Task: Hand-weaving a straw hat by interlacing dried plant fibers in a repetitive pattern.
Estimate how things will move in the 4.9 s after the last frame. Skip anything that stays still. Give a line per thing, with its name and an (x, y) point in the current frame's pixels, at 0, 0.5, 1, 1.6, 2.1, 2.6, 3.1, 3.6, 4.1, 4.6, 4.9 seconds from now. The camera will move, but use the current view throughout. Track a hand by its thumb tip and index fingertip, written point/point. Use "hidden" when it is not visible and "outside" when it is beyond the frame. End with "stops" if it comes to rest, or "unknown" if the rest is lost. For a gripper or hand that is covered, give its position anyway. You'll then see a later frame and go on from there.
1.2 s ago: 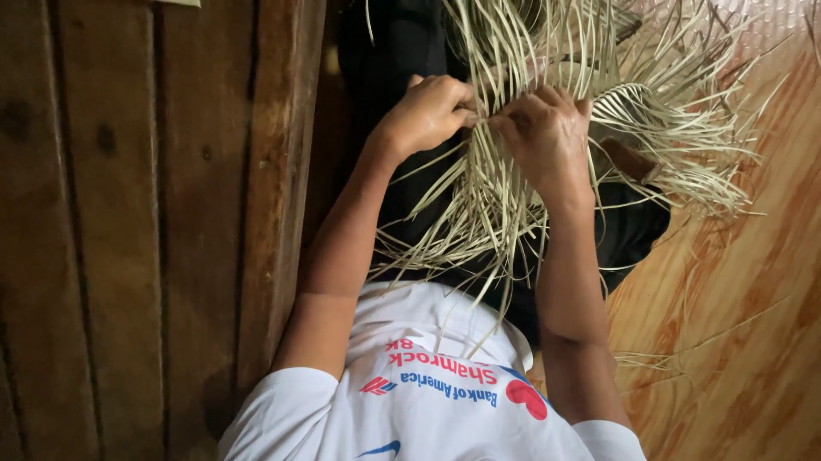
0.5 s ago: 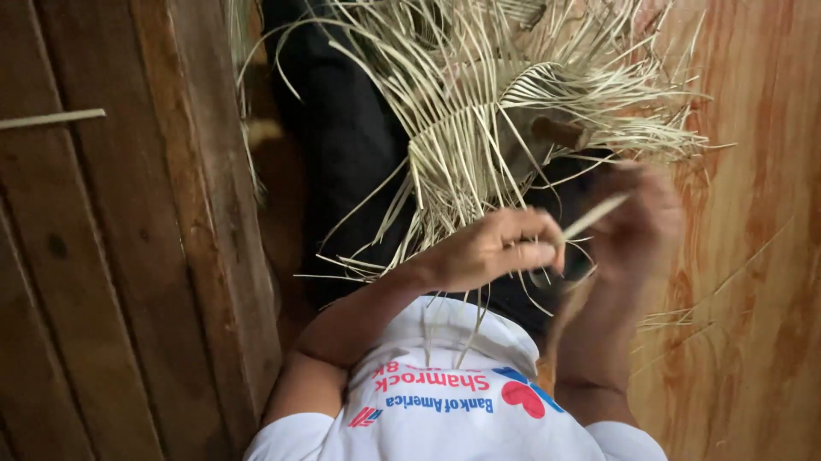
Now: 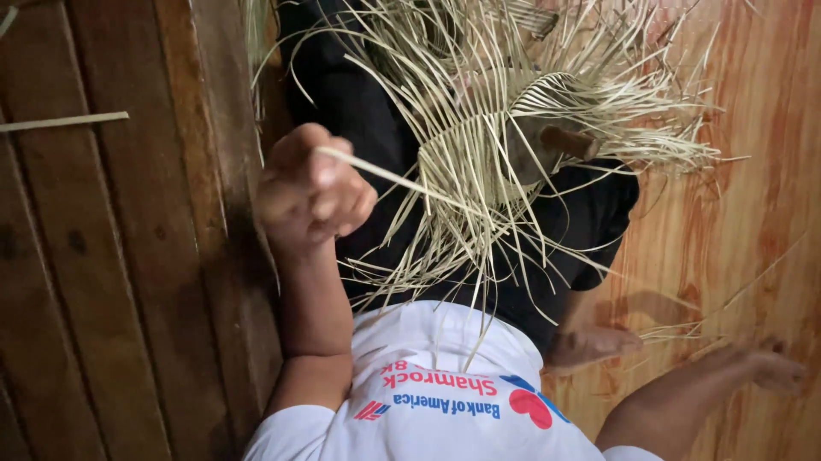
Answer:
partly woven straw hat with loose fibers: (513, 113) (510, 121) (476, 123) (469, 117) (476, 116) (476, 115) (473, 115) (481, 112) (475, 113) (485, 111) (486, 119)
short straw offcut: (641, 252) (672, 276) (672, 276) (672, 276) (672, 276) (672, 276) (672, 276) (672, 276) (672, 276) (672, 276) hidden
left hand: (334, 177)/(341, 185) (471, 200)/(468, 200) (333, 160)/(335, 158) (400, 132)/(380, 134) (410, 131)/(394, 129) (404, 132)/(401, 130) (402, 137)/(403, 126) (404, 135)/(403, 128) (410, 133)/(414, 126) (407, 141)/(412, 142) (413, 142)/(416, 146)
right hand: (806, 307)/(800, 309) (480, 200)/(478, 174) (453, 140)/(453, 137) (437, 129)/(440, 120) (428, 131)/(442, 124) (427, 127)/(437, 123) (427, 130)/(438, 121) (422, 133)/(435, 123) (423, 133)/(432, 128) (513, 110)/(518, 106) (665, 63)/(699, 38)

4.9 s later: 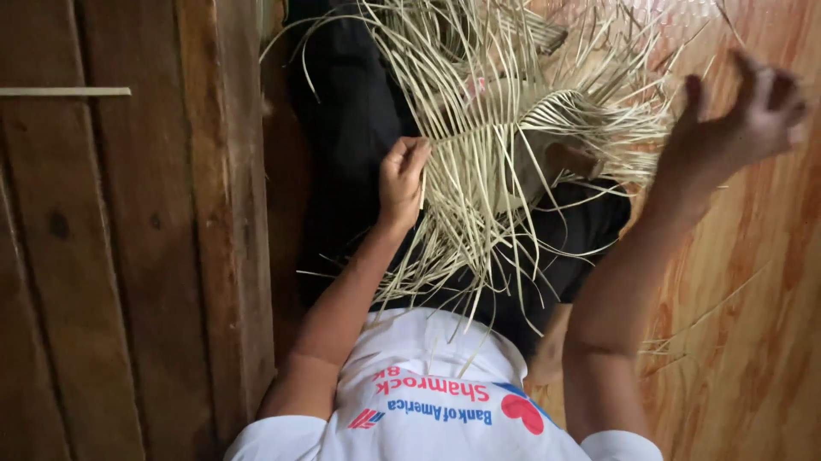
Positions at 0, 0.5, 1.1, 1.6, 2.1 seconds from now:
right hand: (691, 83)/(730, 63) (470, 136)/(491, 131) (457, 152)/(454, 140) (442, 152)/(442, 151) (444, 134)/(448, 126)

